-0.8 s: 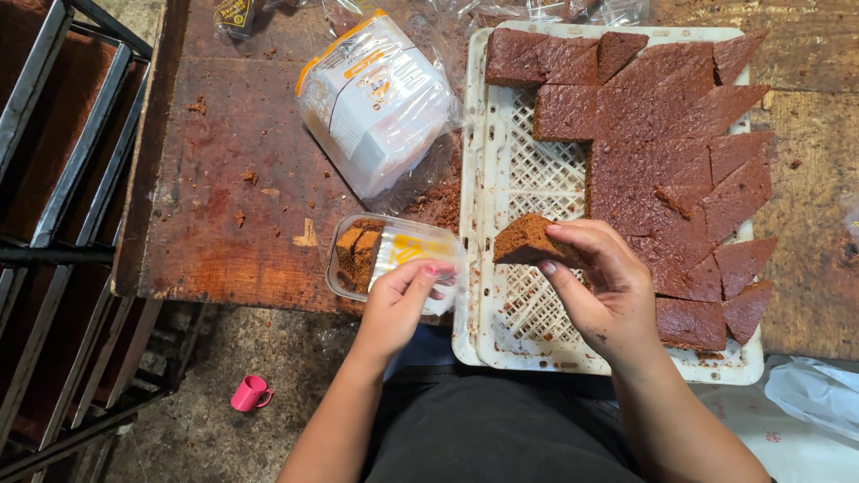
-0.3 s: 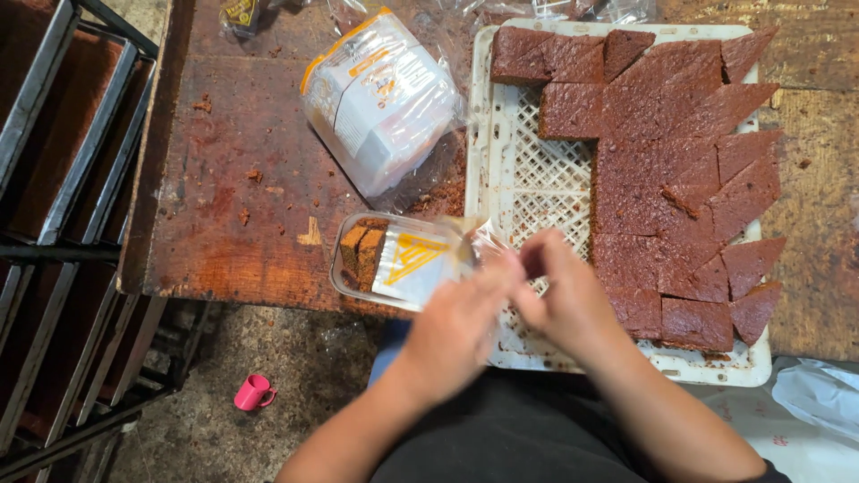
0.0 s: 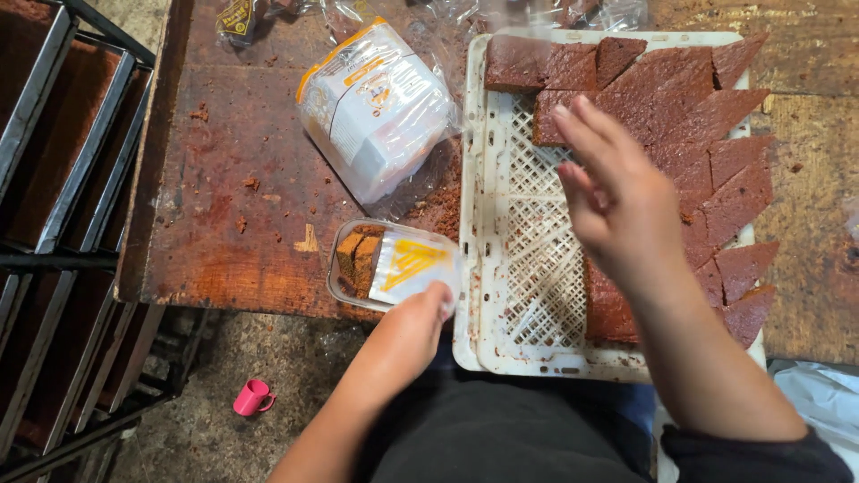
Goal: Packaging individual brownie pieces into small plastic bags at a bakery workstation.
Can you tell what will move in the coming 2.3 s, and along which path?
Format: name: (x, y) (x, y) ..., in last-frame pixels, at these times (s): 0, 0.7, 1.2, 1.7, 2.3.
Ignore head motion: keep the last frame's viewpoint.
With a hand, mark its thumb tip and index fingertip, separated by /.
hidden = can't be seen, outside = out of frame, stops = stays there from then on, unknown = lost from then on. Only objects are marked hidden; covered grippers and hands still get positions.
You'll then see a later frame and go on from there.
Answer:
triangular brownie slice: (549, 111) (544, 192) (493, 276) hidden hidden
triangular brownie piece: (574, 126) (574, 126) (574, 126) (512, 295) (483, 306)
small clear plastic bag: hidden (423, 273) (487, 274) hidden hidden
left hand: (446, 312)/(441, 298) (430, 302)/(445, 270) (504, 327)/(531, 302) (430, 300)/(438, 288) (453, 318)/(482, 270)
right hand: (550, 159)/(548, 112) (560, 223)/(559, 193) (521, 294)/(483, 246) (517, 309)/(520, 265) (517, 341)/(487, 313)

